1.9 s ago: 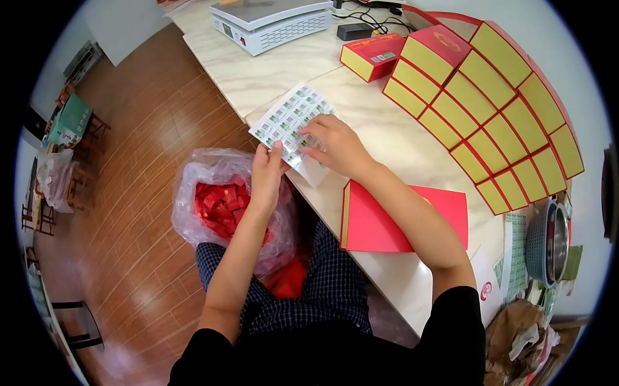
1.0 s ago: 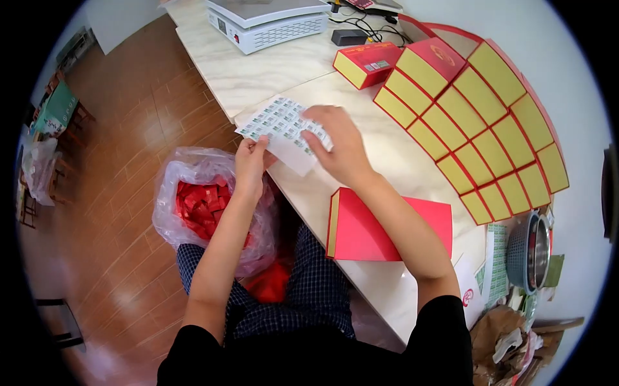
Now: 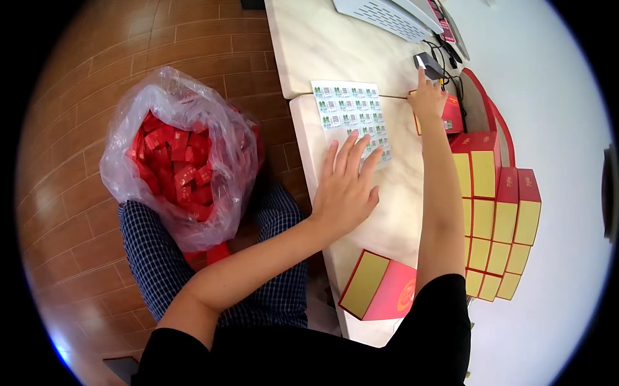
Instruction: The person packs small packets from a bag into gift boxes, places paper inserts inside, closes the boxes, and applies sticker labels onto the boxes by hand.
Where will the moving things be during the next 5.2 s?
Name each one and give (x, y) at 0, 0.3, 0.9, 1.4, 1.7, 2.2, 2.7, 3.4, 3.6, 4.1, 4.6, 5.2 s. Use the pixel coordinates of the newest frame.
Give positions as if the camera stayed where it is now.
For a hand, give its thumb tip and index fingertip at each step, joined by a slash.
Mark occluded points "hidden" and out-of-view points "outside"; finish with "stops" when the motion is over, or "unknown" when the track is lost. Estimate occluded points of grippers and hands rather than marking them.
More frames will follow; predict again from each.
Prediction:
white QR sticker label: (421, 62) (426, 59) (421, 69) (452, 64) (502, 101) (487, 62) (418, 44) (451, 164) (446, 241) (405, 274) (402, 271) (400, 270)
red and gold gift box: (443, 114) (440, 113) (437, 124) (453, 122) (462, 121) (458, 113) (438, 102) (444, 122) stops
left hand: (375, 188)/(378, 148) (373, 190)/(376, 151) (372, 188)/(374, 151) (370, 187)/(372, 152) (370, 188)/(373, 153) (370, 189)/(374, 153) (373, 191)/(378, 152) (372, 188)/(380, 154) (358, 194)/(366, 168) (385, 263)/(388, 251) (378, 255)/(385, 251) (381, 255)/(384, 250)
right hand: (414, 95)/(422, 68) (413, 94)/(424, 64) (415, 102)/(425, 74) (437, 93)/(450, 69) (460, 109)/(499, 105) (459, 97)/(486, 70) (407, 83)/(420, 52) (443, 177)/(459, 171) (451, 248)/(455, 250) (413, 277)/(413, 273) (409, 273)/(421, 252) (405, 273)/(420, 252)

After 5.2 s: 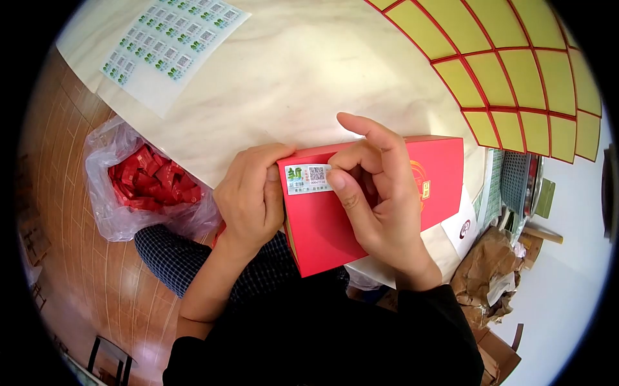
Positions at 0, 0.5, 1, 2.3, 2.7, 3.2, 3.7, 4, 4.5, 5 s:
white QR sticker label: (309, 179) (307, 176) (306, 176) (311, 170) (303, 222) (390, 367) hidden hidden hidden hidden
red and gold gift box: (369, 201) (369, 200) (370, 201) (379, 192) (376, 210) (377, 291) (390, 209) (392, 202) (393, 192) hidden
left hand: (277, 160)/(285, 148) (276, 161)/(287, 149) (289, 181)/(292, 151) (305, 134)/(320, 153) (257, 209)/(279, 193) (187, 351)/(201, 293) (318, 270)/(318, 231) (322, 268)/(325, 227) (327, 266)/(316, 218) unknown
right hand: (331, 176)/(345, 117) (330, 173)/(341, 116) (326, 180)/(335, 126) (364, 156)/(365, 137) (336, 268)/(353, 248) (342, 349)/(428, 366) (472, 180)/(481, 173) (494, 153)/(502, 154) (488, 141)/(491, 147) (491, 149)/(496, 150)

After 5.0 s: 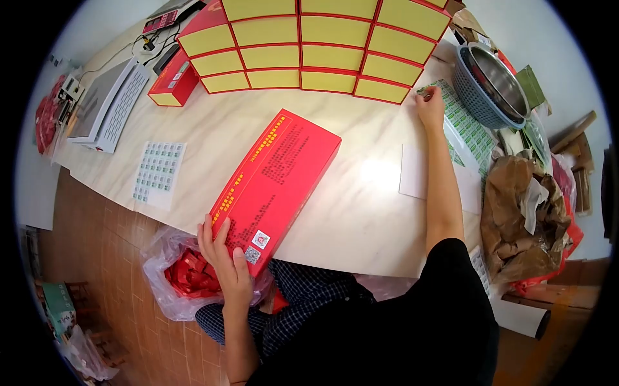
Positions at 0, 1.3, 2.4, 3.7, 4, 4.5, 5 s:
red and gold gift box: hidden (263, 194) (263, 194) (271, 193) (288, 182) (276, 203) (263, 223)
green sticker label: (425, 93) (279, 220) (279, 219) (286, 216) (306, 196) (299, 217) (289, 231)
right hand: (419, 96)/(425, 92) (269, 224)/(274, 215) (268, 221)/(275, 214) (315, 144)/(312, 127) (323, 140)/(329, 127) (299, 285)/(301, 266) (287, 271)/(289, 274)

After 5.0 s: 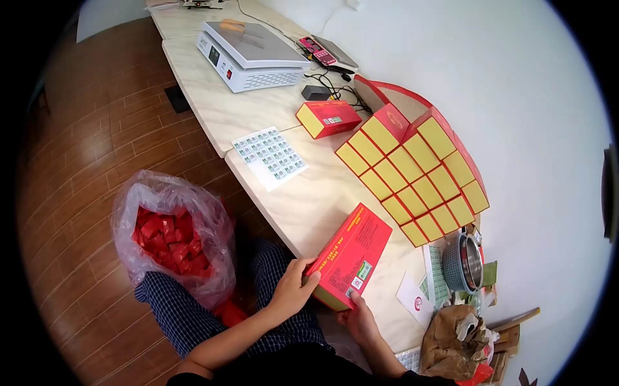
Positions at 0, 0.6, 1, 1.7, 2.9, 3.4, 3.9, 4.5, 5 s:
red and gold gift box: (351, 257) (328, 107) (337, 103) (333, 103) stops
green sticker label: (365, 270) (337, 114) (345, 106) (343, 104) (346, 107) (346, 107) (346, 107) (346, 107) hidden
red and gold gift box: (386, 128) (386, 128) (386, 128) (386, 128) (391, 127) (387, 121) (391, 120) (336, 242) (350, 240)
left hand: (319, 272)/(315, 260) (196, 287)/(199, 283) (189, 305)/(190, 300) (188, 303)/(189, 299) (189, 303)/(189, 300) (187, 303)/(188, 301) (189, 303)/(190, 301) (196, 296)/(195, 292) (303, 253)/(291, 238)
right hand: (355, 291)/(340, 296) (333, 122)/(324, 130) (340, 107)/(342, 117) (337, 106)/(350, 97) (362, 119)/(373, 115) (375, 119)/(377, 110) (387, 139)/(408, 116) (375, 266)/(388, 261) (382, 266)/(383, 259)

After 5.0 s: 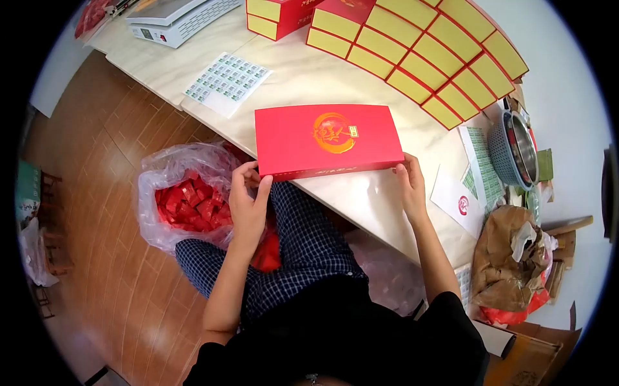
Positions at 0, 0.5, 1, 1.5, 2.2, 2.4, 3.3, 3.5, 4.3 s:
red and gold gift box: (329, 141) (326, 144) (303, 108) (265, 115) stops
left hand: (270, 176)/(255, 163) (266, 168)/(239, 142) (296, 159)/(287, 141) (266, 261)/(267, 248) (267, 301)/(283, 297) (268, 303)/(282, 295) (167, 229)/(172, 223) (167, 221)/(171, 215) (166, 212)/(168, 213)
right hand: (397, 164)/(398, 155) (448, 125)/(438, 115) (329, 79)/(335, 57) (306, 91)/(311, 71) (156, 189)/(155, 161) (170, 199)/(170, 169) (215, 204)/(214, 199) (224, 218)/(215, 212) (189, 193)/(190, 195)

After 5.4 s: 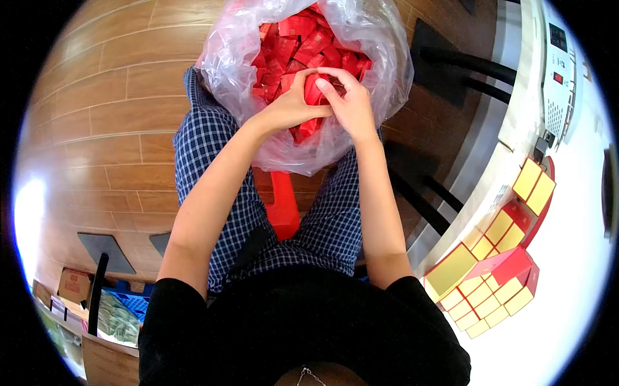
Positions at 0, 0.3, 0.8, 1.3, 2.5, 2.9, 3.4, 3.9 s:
bunch of small red packets: (316, 90) (296, 72) (293, 73) (317, 90) (279, 67) (282, 63) (325, 152) (347, 240)
left hand: (335, 112)/(311, 73) (322, 86)/(287, 58) (315, 77)/(279, 61) (333, 84)/(304, 61) (297, 58)/(266, 56) (300, 56)/(269, 54) (340, 151)/(329, 116) (362, 231)/(344, 181)
right hand: (320, 81)/(322, 68) (340, 72)/(341, 66) (331, 86)/(349, 68) (341, 66)/(326, 66) (314, 108)/(329, 86) (324, 107)/(319, 97) (352, 145)/(356, 134) (370, 274)/(375, 254)

